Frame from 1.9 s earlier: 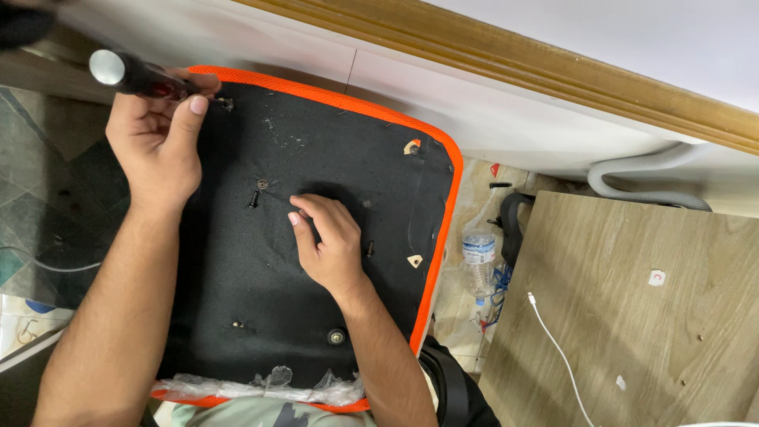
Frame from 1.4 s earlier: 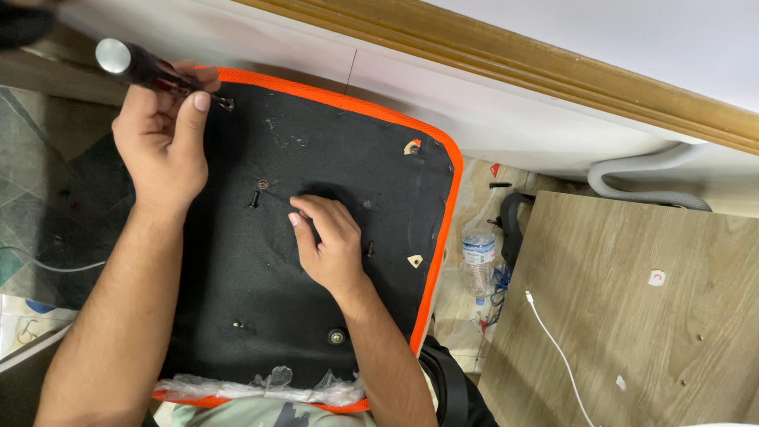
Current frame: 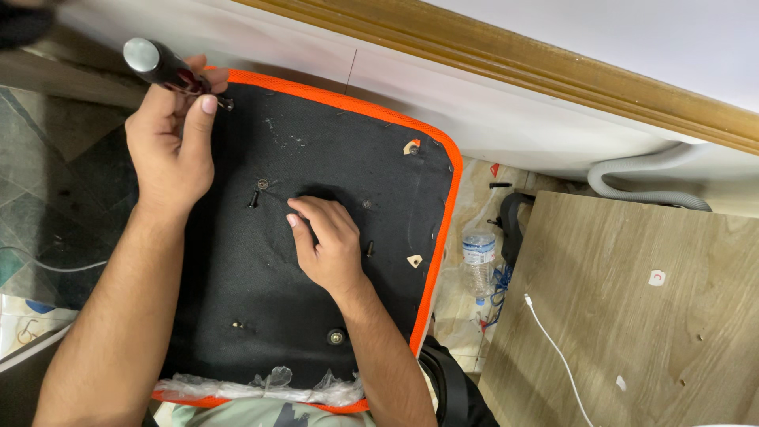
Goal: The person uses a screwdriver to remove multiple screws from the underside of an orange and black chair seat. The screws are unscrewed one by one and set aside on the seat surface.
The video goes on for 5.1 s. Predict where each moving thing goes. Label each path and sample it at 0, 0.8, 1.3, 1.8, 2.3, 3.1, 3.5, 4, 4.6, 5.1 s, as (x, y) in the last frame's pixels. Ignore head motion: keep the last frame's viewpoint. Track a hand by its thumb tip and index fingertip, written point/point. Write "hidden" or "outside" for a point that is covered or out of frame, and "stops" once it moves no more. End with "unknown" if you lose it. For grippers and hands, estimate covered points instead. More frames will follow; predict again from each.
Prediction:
red and black screwdriver: (170, 71) (171, 86) (111, 79) (159, 57) (167, 65) (134, 95) (137, 90) (159, 108) (110, 75) (197, 149)
left hand: (208, 109)/(196, 81) (231, 96)/(218, 94) (210, 91)/(213, 103) (220, 97)/(225, 94) (219, 99)/(223, 89) (220, 94)/(217, 88) (220, 92)/(216, 80) (225, 98)/(222, 83) (205, 91)/(212, 81) (275, 158)/(275, 151)

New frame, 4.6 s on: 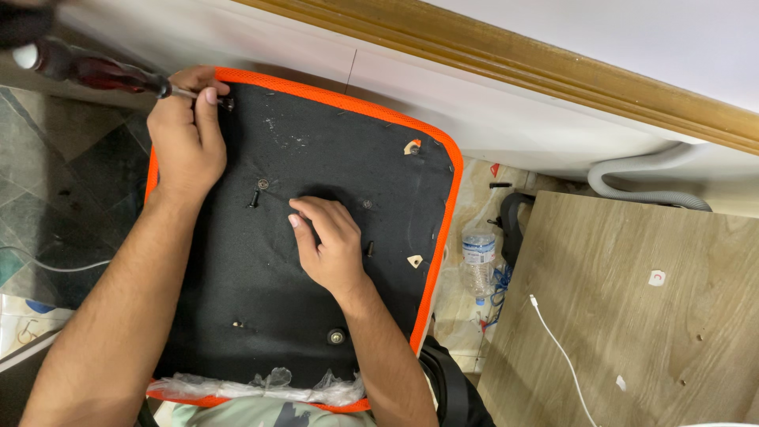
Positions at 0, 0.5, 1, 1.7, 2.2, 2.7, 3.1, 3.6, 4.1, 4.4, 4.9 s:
red and black screwdriver: (109, 75) (196, 148) (377, 227) (460, 220) (447, 240) (424, 245) (406, 240) (401, 235) (399, 239) (391, 240) (397, 233)
black screw: (370, 248) hidden hidden (368, 229) (336, 215) hidden hidden hidden hidden hidden hidden
left hand: (204, 91)/(211, 81) (274, 158)/(274, 151) (335, 225)/(331, 212) (360, 248)/(364, 236) (340, 223)/(337, 208) (346, 229)/(346, 215) (348, 226)/(351, 210) (369, 214)/(368, 202) stops
right hand: (292, 213)/(292, 202) (347, 197)/(377, 165) (329, 223)/(332, 203) (442, 222)/(441, 195) (417, 235)/(425, 209) (391, 232)/(404, 207) (376, 230)/(387, 207) (375, 236)/(387, 194) (398, 257)/(402, 217) (392, 266)/(395, 214) (401, 265)/(407, 212)

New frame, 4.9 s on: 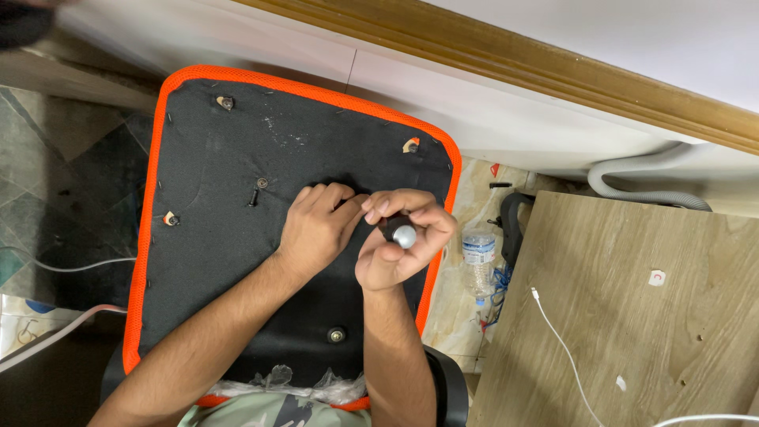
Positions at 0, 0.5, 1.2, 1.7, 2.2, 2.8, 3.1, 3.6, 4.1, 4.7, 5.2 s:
red and black screwdriver: (397, 231) (398, 234) (413, 227) (405, 229) (409, 222) (405, 226) (398, 226) (402, 233) (392, 233) (389, 237) (382, 234)
right hand: (402, 263)/(407, 211) (423, 258)/(391, 211) (426, 252)/(419, 206) (396, 261)/(410, 203) (414, 252)/(416, 201) (393, 253)/(420, 204) (405, 253)/(413, 195) (367, 216)/(389, 192) (363, 202)/(358, 184) (360, 202)/(359, 182) (355, 202)/(354, 179)

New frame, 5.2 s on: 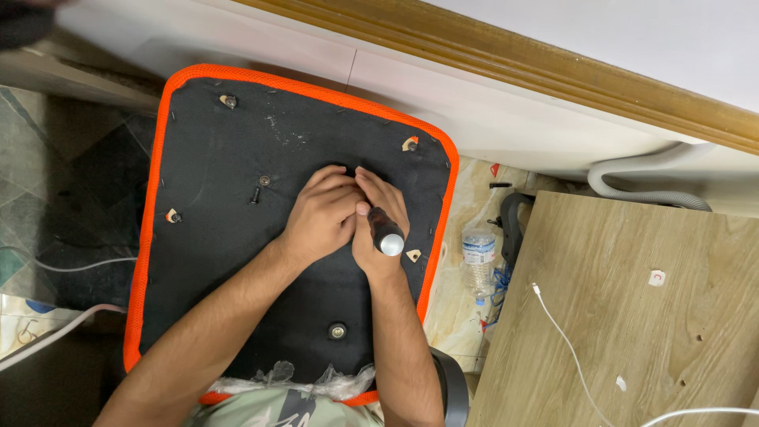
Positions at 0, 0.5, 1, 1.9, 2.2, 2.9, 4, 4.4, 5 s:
red and black screwdriver: (384, 231) (368, 228) (387, 228) (392, 222) (391, 222) (393, 219) (404, 218) (396, 211) (396, 203)
right hand: (358, 199)/(357, 176) (354, 196)/(355, 174) (357, 198)/(357, 173) (361, 195)/(358, 171) (357, 195)/(356, 172) (361, 196)/(358, 171) (366, 199)/(369, 188) stops

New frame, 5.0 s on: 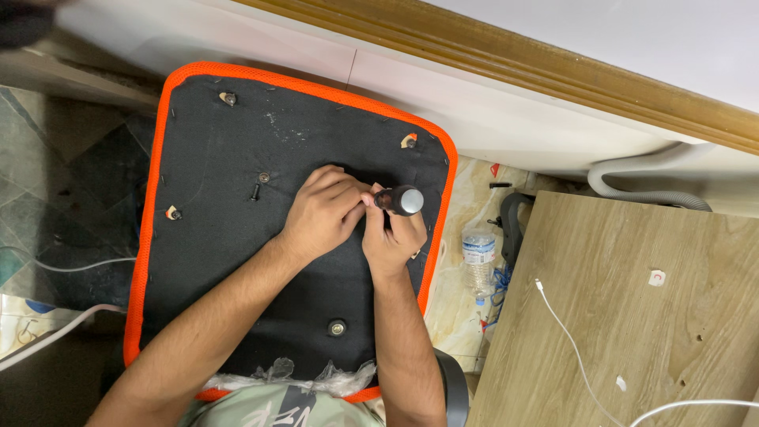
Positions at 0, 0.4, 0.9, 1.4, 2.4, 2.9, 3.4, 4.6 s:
red and black screwdriver: (397, 200) (397, 199) (399, 204) (383, 213) (391, 229) (393, 230) (384, 218) (372, 215)
right hand: (365, 193)/(375, 187) (366, 193)/(376, 188) (369, 191)/(374, 182) (360, 195)/(367, 192) (364, 197)/(370, 193) (364, 198)/(364, 180) (361, 193)/(367, 169) (359, 193)/(364, 168)

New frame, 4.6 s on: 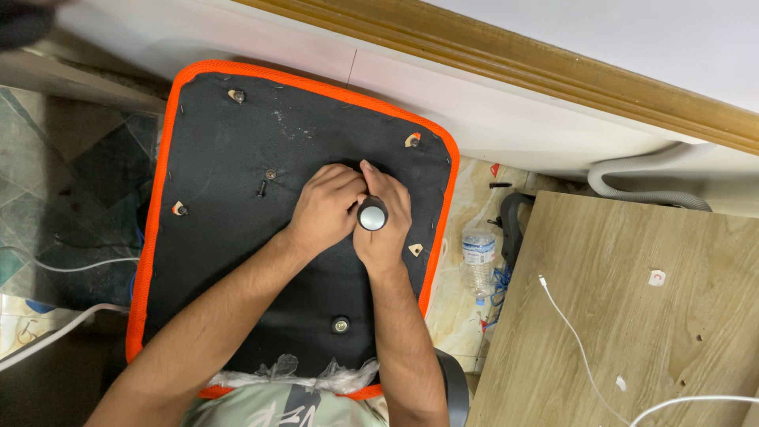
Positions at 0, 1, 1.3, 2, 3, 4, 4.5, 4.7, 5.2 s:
red and black screwdriver: (372, 213) (389, 201) (387, 185) (355, 182) (448, 195) (397, 220) (409, 200) (401, 205) (393, 203)
right hand: (360, 191)/(364, 167) (366, 191)/(368, 165) (364, 189)/(370, 190) (372, 194)/(368, 185) (398, 186)/(397, 178) (367, 195)/(376, 194) (373, 192)/(376, 187) (366, 190)/(376, 192) (364, 192)/(369, 191)

